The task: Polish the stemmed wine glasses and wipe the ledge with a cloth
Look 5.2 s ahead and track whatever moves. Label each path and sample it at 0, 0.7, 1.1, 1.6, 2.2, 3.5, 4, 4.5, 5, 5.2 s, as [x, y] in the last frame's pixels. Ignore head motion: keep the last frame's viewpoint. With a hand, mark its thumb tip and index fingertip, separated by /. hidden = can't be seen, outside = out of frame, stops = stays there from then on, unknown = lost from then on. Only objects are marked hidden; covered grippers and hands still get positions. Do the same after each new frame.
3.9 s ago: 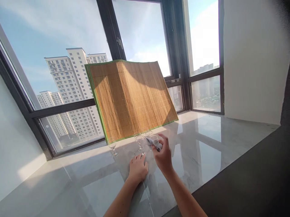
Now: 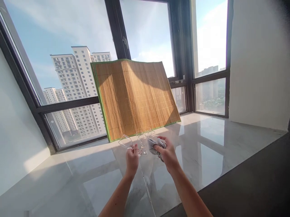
grey cloth: [156, 145] [167, 139] [177, 144] [175, 144] [175, 145] [174, 145] [174, 146] [171, 145] [159, 151] [159, 151]
clear stemmed wine glass: [143, 145] [143, 145] [143, 145] [143, 145] [143, 145] [123, 149] [119, 147] [119, 149] stops
clear stemmed wine glass: [128, 144] [145, 151] [145, 153] [133, 150] [117, 147] [118, 144] stops
clear stemmed wine glass: [157, 145] [157, 145] [157, 145] [157, 145] [157, 145] [157, 145] [157, 145] [157, 145] [156, 150] [150, 151]
left hand: [138, 144]/[138, 154] [148, 158]/[147, 158] [133, 156]/[135, 156] unknown
right hand: [154, 144]/[157, 139] [166, 138]/[170, 135] [175, 142]/[180, 141] [173, 142]/[178, 141] [173, 144]/[177, 142] [172, 144]/[176, 142] [171, 144]/[175, 142] [170, 145]/[173, 143] [160, 153]/[158, 145] [160, 154]/[159, 146]

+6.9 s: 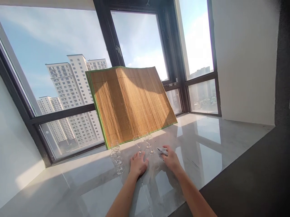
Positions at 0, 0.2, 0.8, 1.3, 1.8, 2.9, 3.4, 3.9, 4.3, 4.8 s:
clear stemmed wine glass: [137, 145] [134, 145] [126, 146] [123, 147] stops
clear stemmed wine glass: [149, 143] [149, 143] [149, 143] [149, 143] [146, 144] [147, 141] [133, 155] [125, 159] stops
left hand: [147, 158]/[144, 152] [145, 158]/[141, 153] [137, 156]/[132, 153] [146, 158]/[144, 152] [155, 161]/[152, 153] [157, 152]/[153, 147] [149, 173]/[142, 165] [148, 174]/[148, 173] [148, 172]/[151, 174] [138, 163]/[139, 167]

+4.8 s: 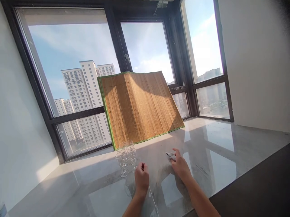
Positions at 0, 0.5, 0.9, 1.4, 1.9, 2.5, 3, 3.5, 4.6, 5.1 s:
grey cloth: [171, 156] [170, 156] [161, 157] [150, 162] [161, 159] [163, 159] [157, 160] [159, 163] [167, 155] [167, 155]
clear stemmed wine glass: [132, 160] [132, 159] [148, 154] [146, 162] [151, 159] [154, 156] [143, 152] [139, 156] [151, 148] [153, 144]
left hand: [145, 165]/[146, 170] [136, 163]/[128, 161] [148, 159]/[146, 156] [144, 162]/[147, 163] [143, 163]/[148, 160] [148, 160]/[150, 160] [148, 156]/[150, 158] [145, 155]/[147, 161] [155, 166]/[154, 160] [148, 156]/[148, 154]
right hand: [174, 159]/[172, 150] [174, 159]/[172, 150] [165, 161]/[164, 150] [153, 164]/[151, 152] [164, 159]/[162, 148] [162, 152]/[166, 149] [159, 160]/[161, 152] [157, 160]/[163, 153] [166, 150]/[172, 148] [165, 150]/[171, 148]

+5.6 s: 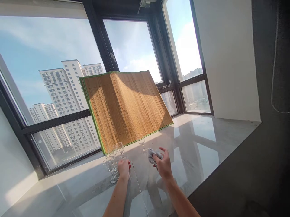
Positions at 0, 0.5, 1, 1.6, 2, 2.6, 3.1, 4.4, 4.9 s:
clear stemmed wine glass: [119, 162] [136, 150] [142, 157] [146, 160] [148, 159] [147, 159] [146, 159] [135, 156] [144, 157]
left hand: [128, 158]/[127, 158] [138, 156]/[139, 158] [140, 160]/[145, 159] [140, 161]/[147, 156] [141, 160]/[148, 155] [149, 158]/[150, 154] [145, 161]/[149, 160] [145, 154]/[147, 155] [151, 159]/[150, 163]
right hand: [153, 152]/[159, 148] [153, 157]/[157, 149] [154, 157]/[153, 146] [153, 161]/[155, 151] [155, 155]/[158, 150] [155, 157]/[157, 151] [158, 152]/[159, 147] [154, 159]/[157, 152] [158, 151]/[163, 148]

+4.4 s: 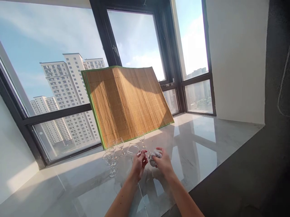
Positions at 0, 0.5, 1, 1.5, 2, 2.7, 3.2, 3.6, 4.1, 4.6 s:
grey cloth: [155, 157] [159, 152] [160, 152] [160, 153] [156, 154] [156, 154] [143, 152] [143, 151] [152, 150] [147, 156]
clear stemmed wine glass: [136, 151] [145, 153] [145, 151] [143, 146] stops
clear stemmed wine glass: [110, 164] [110, 164] [110, 164] [110, 164] [109, 158] [138, 151] [135, 152] [137, 156] [141, 153] [139, 151]
left hand: [145, 150]/[147, 151] [150, 156]/[149, 159] [149, 158]/[148, 153] [153, 162]/[153, 158] [115, 154]/[105, 150] [139, 155]/[138, 151] [134, 158]/[134, 154] [137, 159]/[138, 156] [137, 155]/[139, 151] [135, 158]/[136, 154]
right hand: [153, 155]/[156, 149] [158, 148]/[163, 146] [158, 148]/[163, 146] [158, 148]/[163, 146] [155, 151]/[160, 147] [155, 151]/[158, 147] [143, 154]/[142, 146] [146, 154]/[142, 145] [154, 152]/[152, 145] [147, 155]/[148, 147]

